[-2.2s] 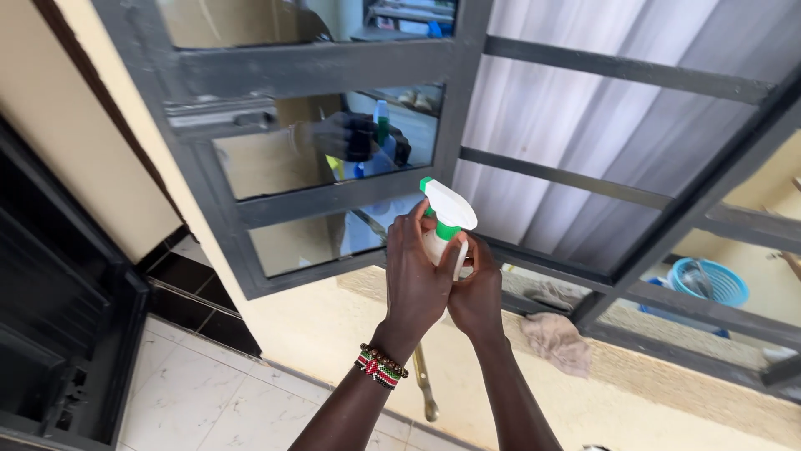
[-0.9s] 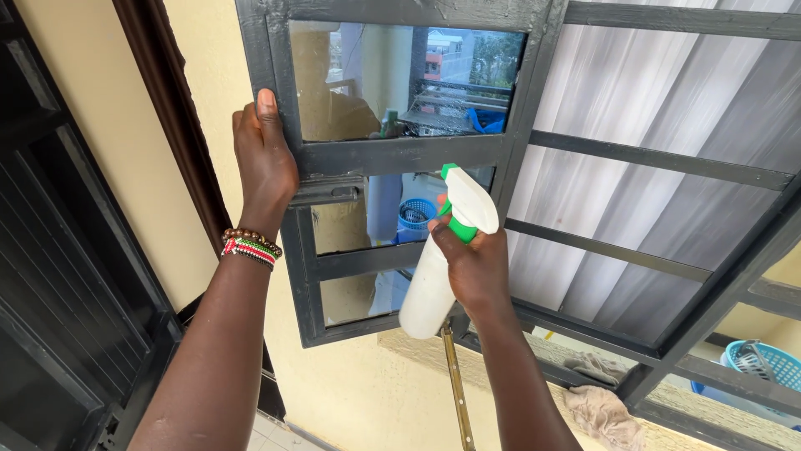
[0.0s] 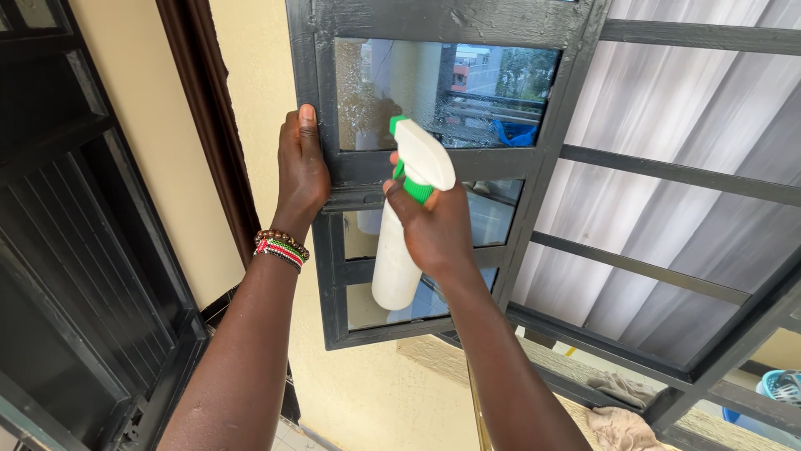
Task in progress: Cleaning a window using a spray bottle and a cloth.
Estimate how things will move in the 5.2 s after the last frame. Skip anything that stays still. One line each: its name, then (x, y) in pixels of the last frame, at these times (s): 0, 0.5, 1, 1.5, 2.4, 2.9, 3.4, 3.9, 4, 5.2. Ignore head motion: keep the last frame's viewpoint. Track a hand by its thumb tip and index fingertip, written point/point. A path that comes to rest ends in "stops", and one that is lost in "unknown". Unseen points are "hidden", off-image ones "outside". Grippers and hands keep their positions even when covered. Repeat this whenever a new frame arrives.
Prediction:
white spray bottle with green nozzle: (404, 219) (461, 208) (416, 177) (485, 171) (454, 205) (508, 230) (490, 234) (498, 260) (527, 239) (531, 174)
right hand: (387, 188)/(396, 156) (453, 166)/(463, 139) (393, 134)/(408, 97) (472, 127)/(489, 103) (442, 161)/(449, 137) (501, 187)/(517, 169) (483, 194)/(497, 169) (489, 217)/(499, 198) (522, 191)/(531, 181) (530, 128)/(544, 106)

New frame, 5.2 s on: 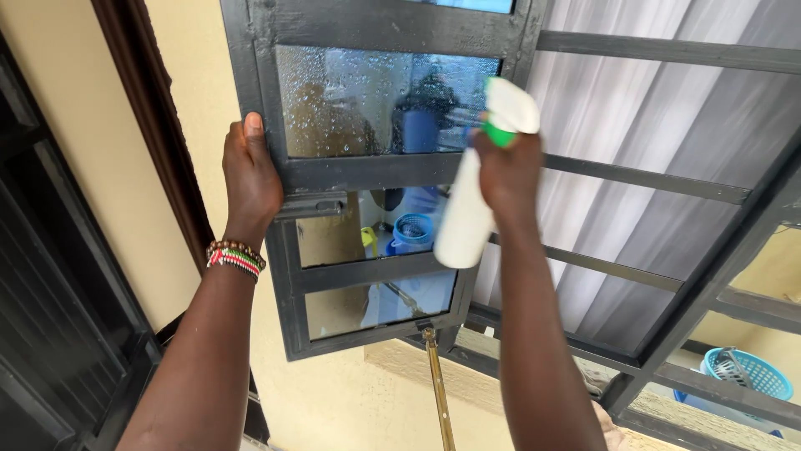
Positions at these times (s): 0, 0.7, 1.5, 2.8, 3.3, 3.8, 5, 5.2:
white spray bottle with green nozzle: (478, 178) (500, 175) (341, 233) (428, 262) (454, 263) (380, 271) (539, 337) (604, 379)
left hand: (254, 117)/(263, 147) (252, 117)/(260, 149) (251, 120)/(262, 148) (246, 117)/(255, 151) (246, 116)/(257, 146) (248, 116)/(255, 152) (528, 302)/(543, 283) (588, 355)/(605, 332)
right hand: (474, 133)/(486, 112) (495, 130)/(513, 114) (310, 193)/(319, 161) (411, 230)/(426, 208) (440, 228)/(459, 211) (360, 235)/(372, 210) (536, 297)/(540, 289) (596, 340)/(607, 334)

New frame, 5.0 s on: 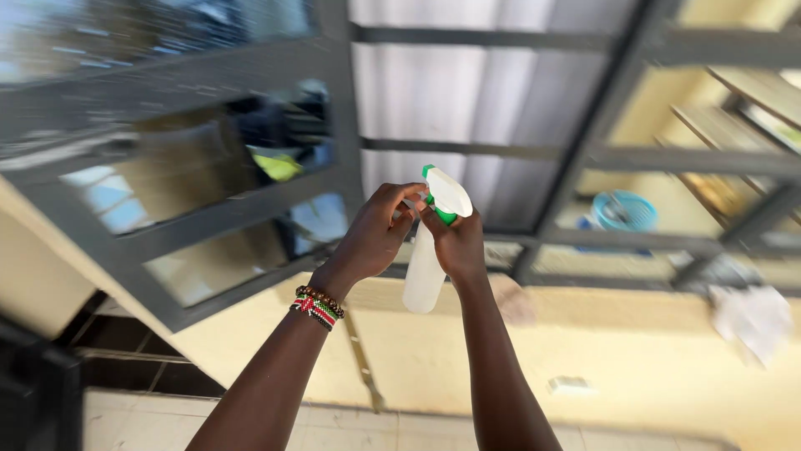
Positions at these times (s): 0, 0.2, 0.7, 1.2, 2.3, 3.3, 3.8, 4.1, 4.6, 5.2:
white spray bottle with green nozzle: (431, 243) (520, 252) (614, 256) (615, 242) (582, 254) stops
beige cleaning cloth: (513, 301) (513, 301) (513, 301) (510, 304) (483, 300) (320, 192) (68, 151) outside outside outside
left hand: (411, 212)/(423, 187) (481, 246)/(494, 219) (545, 291)/(565, 260) (527, 307)/(536, 284) (474, 286)/(475, 269) outside outside outside outside outside
right hand: (421, 203)/(425, 192) (488, 229)/(498, 220) (580, 258)/(590, 259) (581, 256)/(596, 248) (481, 296)/(484, 286) (320, 193)/(320, 162) (52, 215)/outside outside outside outside

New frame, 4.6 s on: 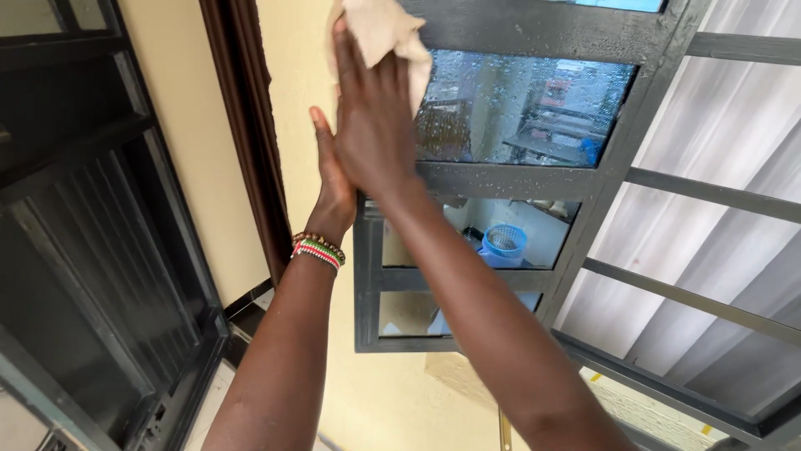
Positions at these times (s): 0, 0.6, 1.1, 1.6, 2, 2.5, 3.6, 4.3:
beige cleaning cloth: (382, 45) (416, 43) (477, 52) (450, 48) (423, 80) (563, 170) (576, 109) (421, 80)
left hand: (310, 113)/(349, 93) (342, 109)/(365, 150) (343, 109)/(374, 143) (348, 115)/(366, 123) (342, 116)/(365, 129) (348, 113)/(373, 131) (347, 112)/(374, 137) (349, 114)/(369, 118)
right hand: (333, 92)/(345, 21) (401, 73)/(398, 30) (444, 92)/(449, 37) (419, 81)/(421, 24) (393, 124)/(383, 73) (528, 195)/(517, 176) (505, 124)/(539, 82) (383, 106)/(396, 57)

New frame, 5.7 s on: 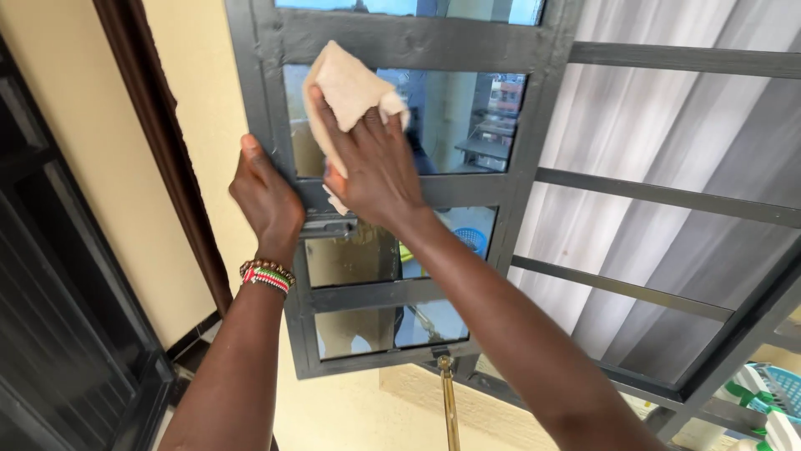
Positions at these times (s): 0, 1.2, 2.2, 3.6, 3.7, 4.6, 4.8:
beige cleaning cloth: (350, 106) (500, 115) (317, 95) (360, 176) (367, 183) (499, 97) (404, 171)
right hand: (328, 169)/(319, 86) (502, 129)/(513, 86) (299, 116)/(291, 78) (360, 221)/(342, 192) (378, 227)/(359, 205) (451, 107)/(484, 63) (384, 204)/(365, 161)

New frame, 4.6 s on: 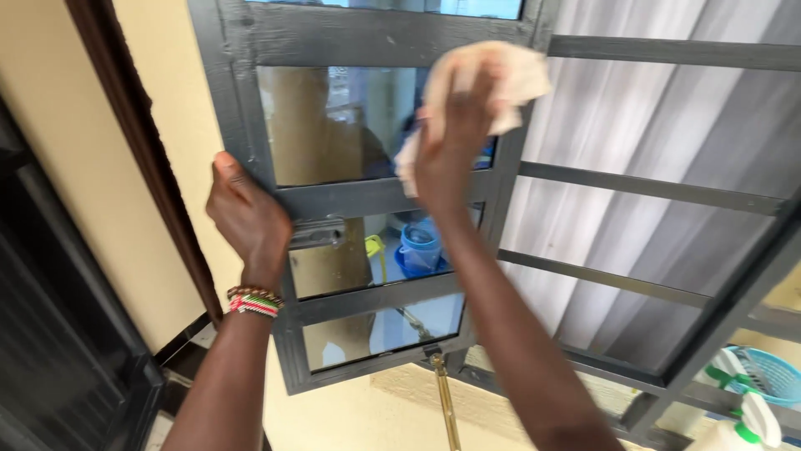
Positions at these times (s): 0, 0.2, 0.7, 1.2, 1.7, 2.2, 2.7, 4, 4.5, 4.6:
beige cleaning cloth: (476, 100) (382, 175) (331, 116) (336, 156) (389, 283) (390, 436) outside outside outside outside
left hand: (222, 153)/(248, 177) (223, 150)/(246, 183) (220, 149)/(249, 172) (224, 146)/(252, 171) (332, 245)/(314, 211) (368, 401)/(375, 418) (333, 429)/(342, 434) outside/(346, 429) outside/(351, 446) outside/(346, 445)
right hand: (428, 110)/(460, 66) (362, 208)/(342, 165) (313, 159)/(278, 109) (331, 188)/(297, 143) (403, 265)/(400, 237) (417, 413)/(402, 396) outside outside/(390, 432) outside/(401, 439) outside/(398, 441)

